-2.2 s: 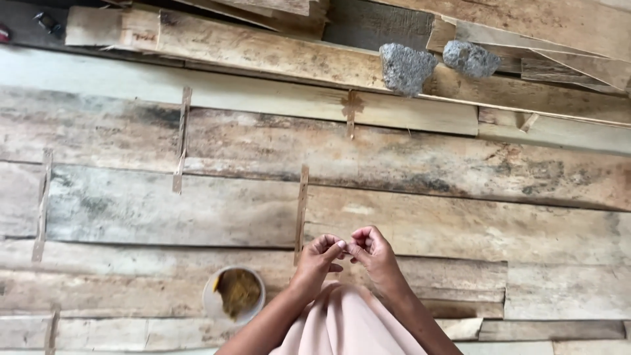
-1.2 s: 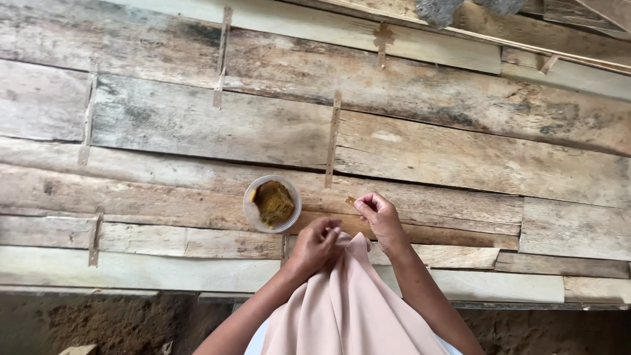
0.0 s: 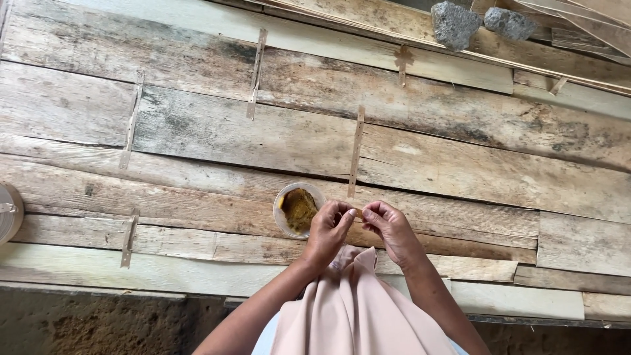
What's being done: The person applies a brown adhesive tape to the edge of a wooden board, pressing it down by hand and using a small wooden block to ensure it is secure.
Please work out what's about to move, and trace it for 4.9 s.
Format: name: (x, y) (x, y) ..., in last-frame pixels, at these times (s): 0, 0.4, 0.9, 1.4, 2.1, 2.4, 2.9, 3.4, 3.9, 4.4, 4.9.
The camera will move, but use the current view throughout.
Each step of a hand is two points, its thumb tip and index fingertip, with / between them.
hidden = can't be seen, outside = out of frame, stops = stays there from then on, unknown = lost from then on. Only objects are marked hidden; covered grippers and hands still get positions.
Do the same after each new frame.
short piece of brown tape: (359, 212) (364, 217) (323, 218) (205, 172) (131, 25) (140, 16) (145, 20) stops
left hand: (354, 210)/(354, 211) (350, 208)/(356, 205) (311, 215)/(313, 216) (193, 176)/(202, 175) (133, 70)/(134, 55) (137, 34)/outside (131, 13)/outside (116, 13)/outside (111, 23)/outside (101, 81)/(105, 56) (53, 213)/(54, 194)
right hand: (365, 211)/(363, 211) (372, 215)/(371, 215) (342, 208)/(333, 211) (217, 169)/(220, 169) (139, 25)/(142, 23) (146, 16)/(151, 15) (147, 19)/(154, 21) outside outside (130, 121)/(125, 116) (93, 230)/(90, 223)

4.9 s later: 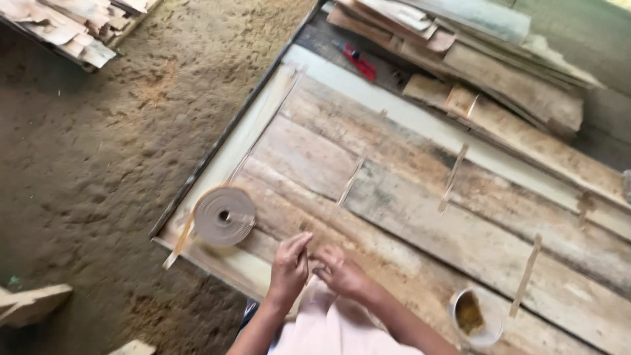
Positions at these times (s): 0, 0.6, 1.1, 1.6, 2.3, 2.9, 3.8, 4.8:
roll of brown tape: (224, 216) (233, 217) (244, 227) (319, 248) (431, 301) (445, 312) (559, 327) (595, 346)
long strip of perforated brown tape: hidden hidden hidden hidden hidden (506, 348) outside outside
left hand: (303, 247)/(311, 234) (203, 216)/(187, 200) (202, 213)/(209, 209) (288, 252)/(284, 211) (458, 345)/(447, 312) (453, 352)/(449, 313) outside/(574, 325) outside/(612, 342)
right hand: (313, 268)/(311, 260) (241, 212)/(255, 201) (254, 218)/(266, 208) (342, 256)/(346, 248) (489, 335)/(478, 321) (514, 353)/(506, 354) outside outside

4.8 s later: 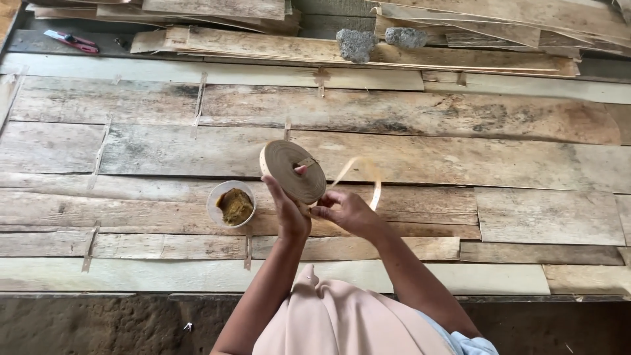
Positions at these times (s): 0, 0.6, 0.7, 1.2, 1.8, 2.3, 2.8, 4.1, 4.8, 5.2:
roll of brown tape: (294, 172) (266, 166) (270, 170) (289, 172) (276, 165) (248, 164) (285, 172) (279, 178) (193, 184) (170, 182)
plastic cup with yellow-brown sponge: (232, 204) (232, 204) (232, 204) (232, 204) (232, 204) (232, 204) (232, 204) (232, 204) (232, 204) (257, 205)
long strip of perforated brown tape: (361, 173) (371, 204) (368, 205) (383, 171) (368, 192) (360, 207) (376, 205) (380, 214) (353, 219) (353, 219)
left hand: (259, 177)/(277, 158) (228, 180)/(250, 159) (229, 179)/(253, 157) (251, 181)/(275, 161) (236, 173)/(255, 149) (201, 178)/(218, 152) (249, 177)/(269, 155) (262, 187)/(264, 170) (154, 195)/(180, 172) (184, 187)/(162, 177)
right hand: (313, 211)/(318, 208) (389, 201)/(396, 207) (386, 195)/(391, 200) (345, 203)/(344, 179) (338, 213)/(342, 216) (372, 208)/(375, 196) (313, 214)/(314, 217) (296, 212)/(299, 220) (251, 201)/(269, 200) (274, 209)/(282, 201)

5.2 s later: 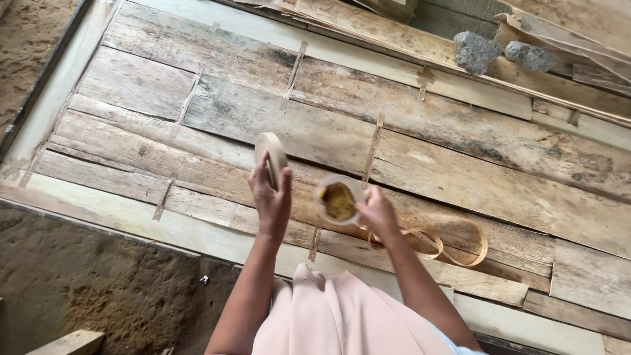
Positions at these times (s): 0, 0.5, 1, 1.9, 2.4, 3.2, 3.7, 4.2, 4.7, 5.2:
roll of brown tape: (271, 161) (330, 183) (328, 187) stops
plastic cup with yellow-brown sponge: (338, 200) (407, 218) stops
long strip of perforated brown tape: (434, 242) (454, 246) (483, 265) (459, 236) (426, 220) (413, 211) (416, 214) (429, 236) (494, 236) (600, 245)
left hand: (292, 173)/(267, 155) (350, 215)/(349, 185) (466, 287)/(480, 244) (459, 256)/(458, 228) (396, 241)/(396, 252) (396, 232)/(395, 245) (413, 234)/(414, 250) (450, 238)/(456, 252) (486, 260)/(486, 256) (480, 261)/(476, 259)
right hand: (358, 210)/(364, 203) (437, 232)/(446, 230) (489, 234)/(482, 229) (505, 210)/(478, 194) (470, 192)/(470, 184) (406, 254)/(393, 220) (409, 252)/(392, 220) (420, 244)/(403, 224) (517, 224)/(506, 198) outside

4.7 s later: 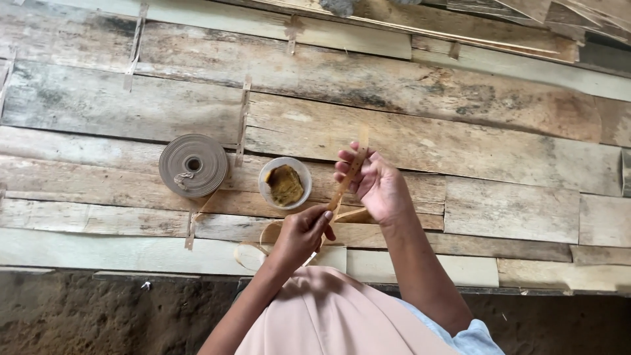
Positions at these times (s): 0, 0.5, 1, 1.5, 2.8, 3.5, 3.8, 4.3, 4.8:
long strip of perforated brown tape: (344, 187) (445, 177) outside (483, 67) (496, 27) (443, 30) (422, 33) (432, 22) (423, 30)
small tan scrap strip: (455, 49) (455, 49) (455, 49) (455, 49) (455, 49) (405, 44) (390, 38) (416, 25) outside
left hand: (329, 215)/(335, 210) (353, 215)/(354, 213) (464, 105)/(483, 85) (426, 68)/(431, 58) (449, 55)/(442, 46) (406, 55)/(406, 45) (390, 43)/(388, 33) (423, 23)/(412, 18) (415, 44)/(417, 31)
right hand: (364, 170)/(353, 145) (528, 124)/(511, 121) (615, 67)/(603, 68) (490, 48)/(483, 51) (490, 35)/(484, 38) (444, 41)/(439, 47) (425, 45)/(424, 49) (434, 32)/(428, 39) (428, 40)/(428, 44)

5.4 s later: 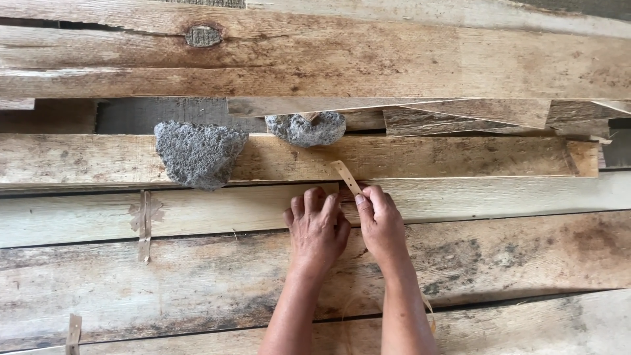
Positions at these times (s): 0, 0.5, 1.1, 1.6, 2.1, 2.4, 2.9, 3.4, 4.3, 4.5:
long strip of perforated brown tape: (348, 179) (357, 190) (355, 206) (436, 254) (435, 282) (375, 226) (345, 212) (333, 209) (337, 220) (393, 260)
left hand: (340, 220)/(339, 201) (336, 220)/(326, 200) (344, 228)/(341, 201) (355, 230)/(352, 201) (358, 231)/(359, 205) (353, 246)/(350, 201) (325, 230)/(323, 214) (314, 232)/(319, 207) (318, 232)/(322, 198) (321, 239)/(334, 208)
right hand: (358, 195)/(360, 196) (367, 210)/(366, 217) (363, 213)/(366, 215) (362, 211)/(364, 211) (374, 206)/(369, 204) (384, 222)/(377, 204) (362, 199)/(367, 189) (345, 203)/(362, 191) (329, 209)/(367, 189) (337, 212)/(367, 189)

